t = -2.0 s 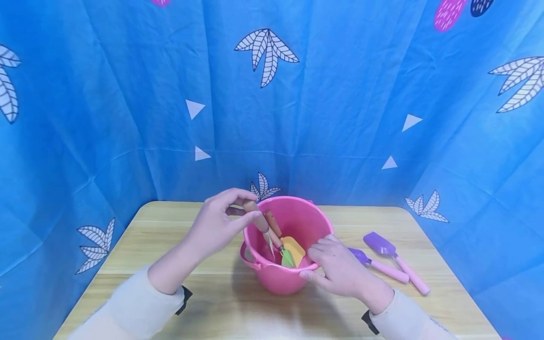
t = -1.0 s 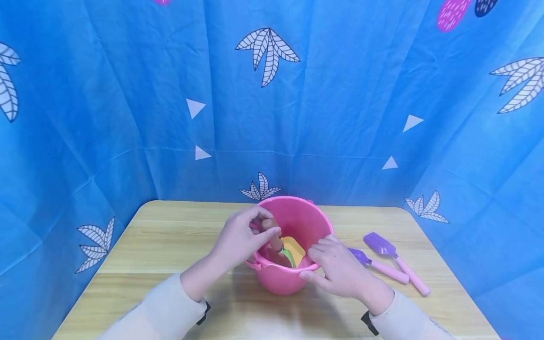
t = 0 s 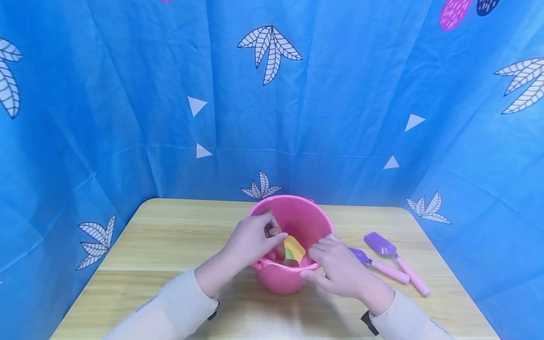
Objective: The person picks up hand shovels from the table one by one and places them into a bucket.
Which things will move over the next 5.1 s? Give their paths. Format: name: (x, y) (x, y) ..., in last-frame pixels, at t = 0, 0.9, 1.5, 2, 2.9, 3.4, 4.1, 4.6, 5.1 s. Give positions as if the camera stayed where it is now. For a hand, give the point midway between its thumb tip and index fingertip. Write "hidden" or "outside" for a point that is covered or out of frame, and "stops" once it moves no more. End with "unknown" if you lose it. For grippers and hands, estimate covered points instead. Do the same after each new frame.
small metal trowel with wooden handle: (280, 250) (275, 252) (273, 252) (269, 251) (260, 233) stops
left hand: (278, 239) (274, 243) (276, 249) (276, 244) (275, 224) (267, 242) (266, 258) (269, 256) (270, 256)

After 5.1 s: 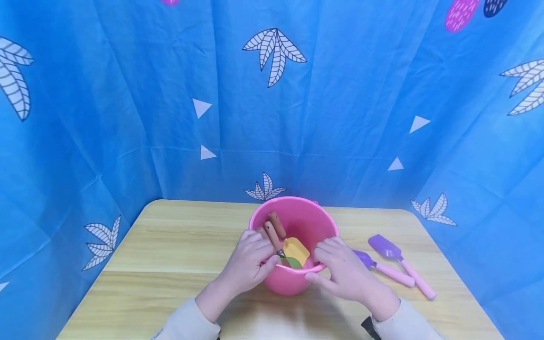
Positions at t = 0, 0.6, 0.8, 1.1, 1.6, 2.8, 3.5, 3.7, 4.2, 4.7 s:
right hand: (303, 273) (306, 259) (317, 247) (339, 236) (362, 238) (375, 270) (383, 283) (385, 285) (388, 288) (389, 282)

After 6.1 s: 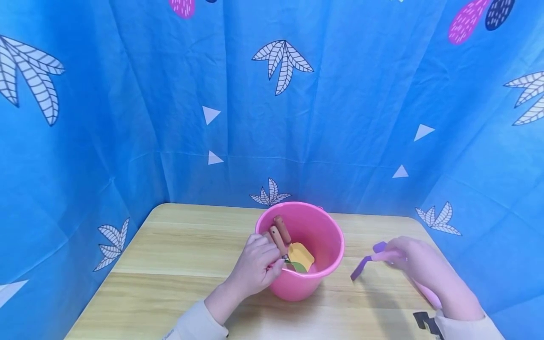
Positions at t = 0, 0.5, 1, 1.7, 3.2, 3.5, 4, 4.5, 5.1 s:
dark purple shovel with pink handle: (374, 258) (373, 260) (378, 261) (383, 249) (368, 200) (357, 201) (339, 212) (330, 225) (323, 240)
right hand: (376, 258) (377, 256) (379, 259) (394, 240) (387, 188) (371, 189) (349, 200) (335, 213) (323, 230)

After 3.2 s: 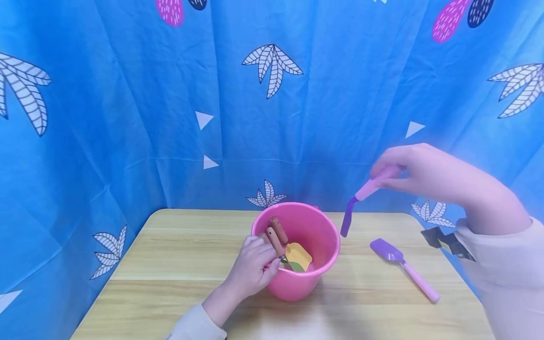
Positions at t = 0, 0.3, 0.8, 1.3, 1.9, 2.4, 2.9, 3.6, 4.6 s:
dark purple shovel with pink handle: (357, 197) (346, 199) (330, 211) (322, 224) (316, 239) (314, 246) (310, 250) (302, 249) (294, 248)
right hand: (375, 186) (360, 187) (340, 198) (327, 211) (317, 228) (311, 239) (303, 244) (288, 232) (277, 226)

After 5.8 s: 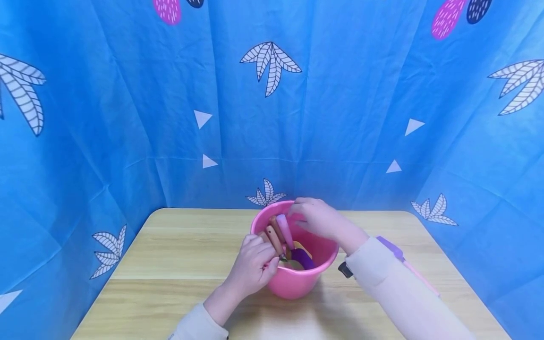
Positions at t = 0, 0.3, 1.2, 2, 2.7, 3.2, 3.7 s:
right hand: (288, 222) (296, 221) (342, 218) (381, 227) (400, 246) (405, 258) (405, 266)

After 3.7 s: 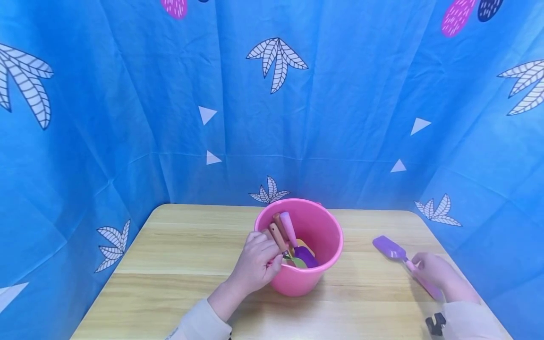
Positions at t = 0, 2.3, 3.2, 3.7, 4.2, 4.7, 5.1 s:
light purple shovel with pink handle: (408, 263) (404, 252) (403, 251) (401, 247) (397, 248) (397, 248) (400, 252)
right hand: (409, 267) (418, 268) (418, 259) (405, 250) (402, 246) (406, 241) (405, 239)

